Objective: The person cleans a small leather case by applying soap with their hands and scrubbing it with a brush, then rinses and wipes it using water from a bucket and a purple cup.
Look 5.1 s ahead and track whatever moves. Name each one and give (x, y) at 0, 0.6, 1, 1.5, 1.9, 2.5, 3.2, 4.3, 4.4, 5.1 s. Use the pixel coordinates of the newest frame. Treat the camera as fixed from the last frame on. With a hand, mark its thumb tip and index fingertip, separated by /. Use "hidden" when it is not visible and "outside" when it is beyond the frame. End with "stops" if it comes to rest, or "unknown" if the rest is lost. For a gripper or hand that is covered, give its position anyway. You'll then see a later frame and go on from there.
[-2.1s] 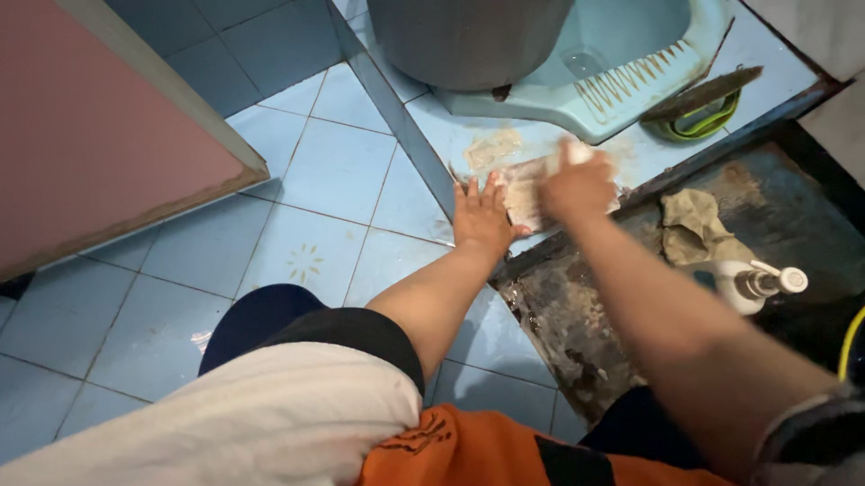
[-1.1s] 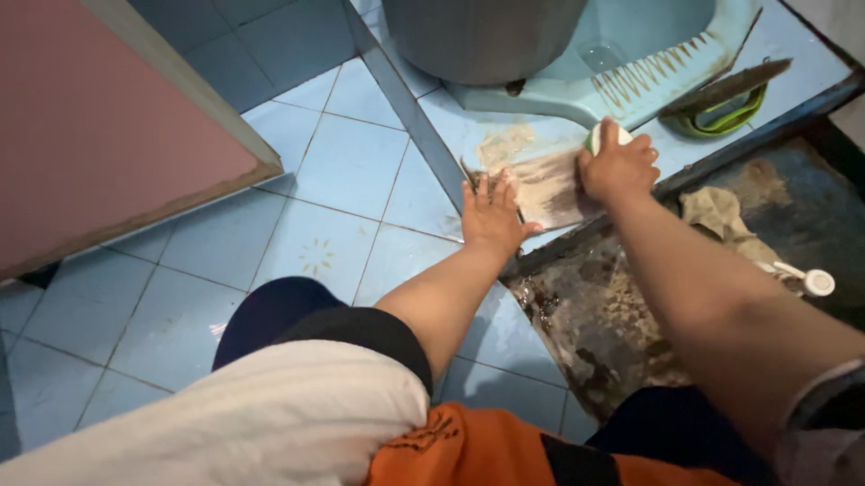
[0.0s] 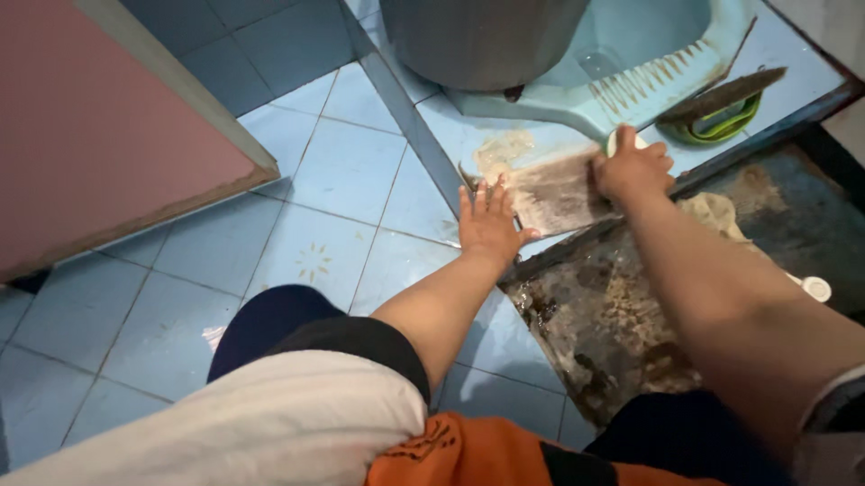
green and white scrub brush: (623, 151) (560, 189) (577, 187) (597, 161) (598, 150) (540, 198) (619, 155) (603, 153) (562, 162) (622, 210)
small brown leather case: (551, 197) (545, 185) (547, 190) (546, 196) (545, 197) (565, 183) (548, 190) (547, 196) (538, 200) (568, 187)
left hand: (536, 232)/(509, 189) (538, 229)/(509, 184) (540, 230)/(513, 184) (536, 230)/(504, 186) (536, 234)/(504, 195) (526, 227)/(504, 184) (534, 230)/(501, 181) (533, 233)/(504, 185) (533, 233)/(507, 188) (531, 233)/(526, 203)
right hand: (569, 158)/(596, 129) (540, 199)/(562, 167) (556, 198)/(584, 168) (558, 172)/(583, 139) (545, 162)/(567, 131) (532, 207)/(558, 170) (577, 161)/(612, 126) (567, 170)/(591, 135) (536, 170)/(557, 133) (632, 171)/(610, 181)

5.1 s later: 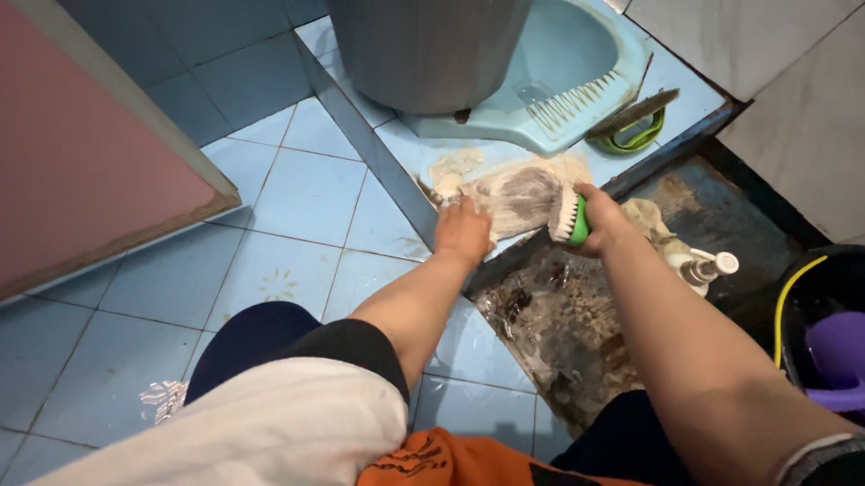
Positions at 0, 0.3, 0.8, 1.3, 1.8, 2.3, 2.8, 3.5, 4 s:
green and white scrub brush: (569, 216) (616, 187) (566, 188) (552, 186) (520, 215) (566, 194) (567, 180) (498, 194) (530, 176)
small brown leather case: (519, 198) (544, 185) (513, 200) (509, 211) (529, 204) (519, 208) (516, 209) (515, 202) (507, 217)
left hand: (490, 244)/(483, 216) (512, 205)/(502, 193) (475, 210)/(461, 199) (501, 248)/(486, 207) (489, 257)/(495, 232) (485, 255)/(496, 229) (482, 254)/(492, 228) (481, 256)/(490, 231) (479, 271)/(491, 238)
right hand: (573, 181)/(555, 191) (633, 158)/(601, 162) (571, 153)/(585, 145) (529, 197)/(551, 166) (506, 216)/(526, 187) (530, 195)/(550, 169) (540, 183)/(561, 165) (492, 195)/(508, 166) (503, 188)/(512, 164)

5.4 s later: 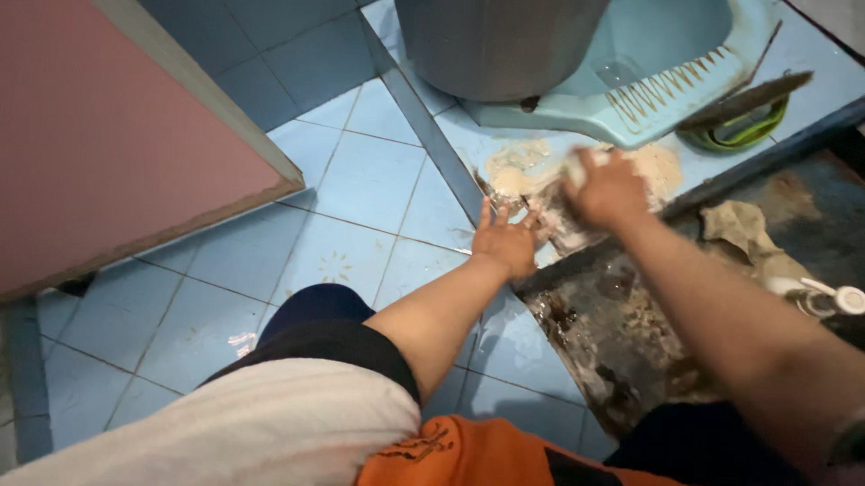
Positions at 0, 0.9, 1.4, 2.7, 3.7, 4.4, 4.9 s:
green and white scrub brush: (584, 173) (615, 187) (585, 189) (622, 192) (645, 160) (605, 188) (610, 163)
small brown leather case: (557, 216) (567, 211) (552, 210) (569, 211) (585, 206) (569, 203) (566, 210)
left hand: (532, 266)/(550, 229) (543, 252)/(544, 234) (548, 249)/(547, 206) (554, 253)/(557, 211) (564, 249)/(566, 211) (559, 248)/(537, 203) (556, 250)/(535, 204)
right hand: (559, 180)/(576, 150) (588, 192)/(626, 168) (569, 206)/(584, 165) (597, 203)/(625, 165) (614, 165)/(644, 138) (571, 194)/(596, 162) (580, 170)/(609, 144)

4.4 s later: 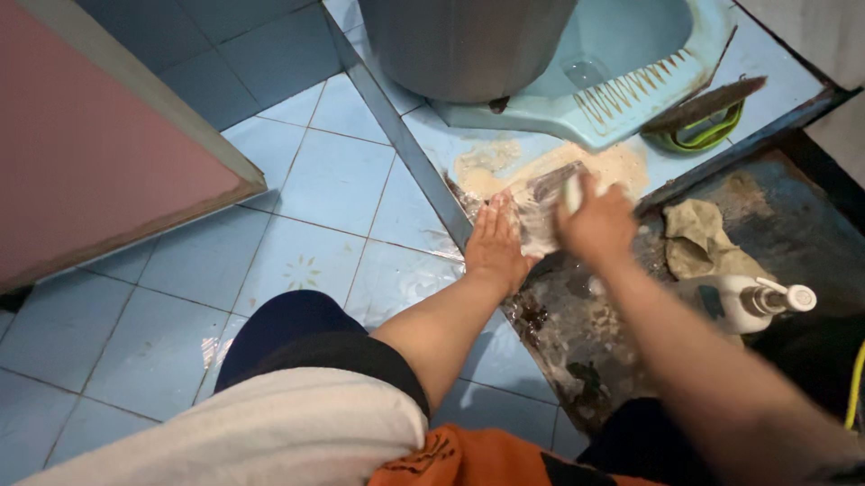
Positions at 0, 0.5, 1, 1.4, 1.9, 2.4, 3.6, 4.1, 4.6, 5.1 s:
green and white scrub brush: (580, 196) (583, 171) (548, 174) (535, 176) (537, 196) (571, 210) (544, 211) (569, 206) (597, 181) (582, 172)
right hand: (547, 201)/(570, 170) (555, 177)/(582, 152) (531, 186)/(553, 157) (522, 187)/(542, 156) (523, 198)/(542, 169) (539, 205)/(566, 180) (527, 212)/(547, 182) (539, 207)/(564, 180) (561, 185)/(590, 162) (551, 179)/(578, 158)

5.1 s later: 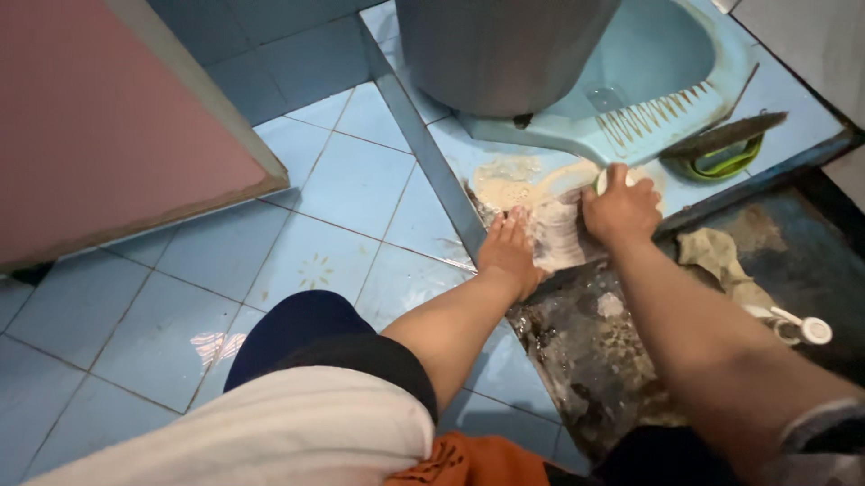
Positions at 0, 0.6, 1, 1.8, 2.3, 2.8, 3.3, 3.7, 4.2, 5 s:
green and white scrub brush: (611, 185) (667, 232) (615, 233) (589, 207) (675, 181) (572, 215) (614, 205) (616, 188) (592, 185) (591, 191)
small brown leather case: (557, 231) (574, 218) (581, 220) (558, 213) (562, 215) (552, 219) (559, 232) stops
left hand: (548, 271)/(529, 228) (543, 267)/(528, 224) (585, 277)/(561, 252) (524, 240)/(517, 207) (544, 258)/(535, 215) (549, 261)/(530, 216) (553, 270)/(535, 227) (550, 270)/(538, 222) (549, 268)/(538, 216) (555, 265)/(540, 217)
right hand: (579, 190)/(607, 171) (694, 201)/(690, 206) (631, 195)/(600, 203) (607, 235)/(566, 195) (667, 146)/(678, 136) (555, 225)/(583, 186) (583, 212)/(620, 182) (582, 196)/(616, 171) (574, 199)/(604, 172) (571, 203)/(603, 172)

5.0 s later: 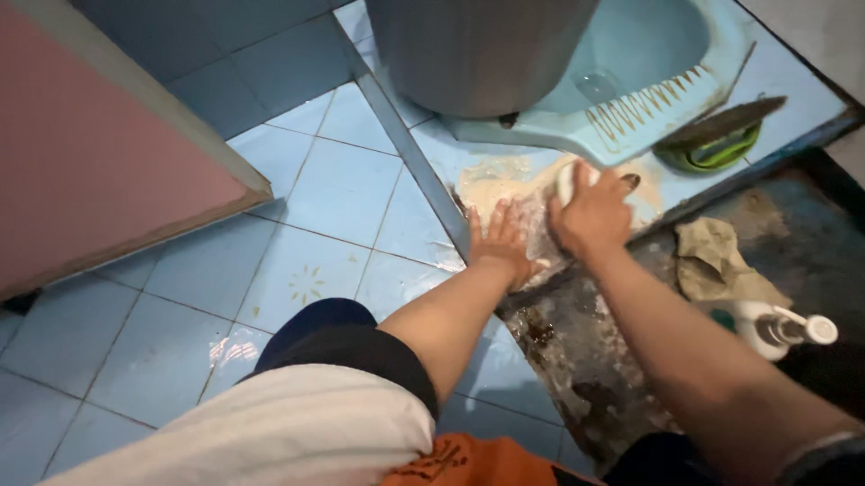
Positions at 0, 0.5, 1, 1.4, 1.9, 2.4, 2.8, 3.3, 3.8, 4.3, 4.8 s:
green and white scrub brush: (573, 186) (543, 203) (593, 182) (595, 182) (609, 177) (594, 186) (599, 176) (568, 170) (553, 193) (547, 210) (563, 213)
small brown leather case: (547, 228) (563, 216) (548, 224) (546, 224) (556, 226) (550, 222) (553, 220) (553, 230) (566, 215) (572, 211) (554, 212)
right hand: (554, 200)/(583, 168) (531, 205)/(559, 176) (562, 186)/(590, 171) (559, 188)/(587, 163) (576, 187)/(605, 160) (574, 189)/(604, 166) (576, 177)/(610, 154) (550, 176)/(580, 154) (542, 197)/(564, 171) (536, 205)/(564, 183) (545, 213)/(572, 186)

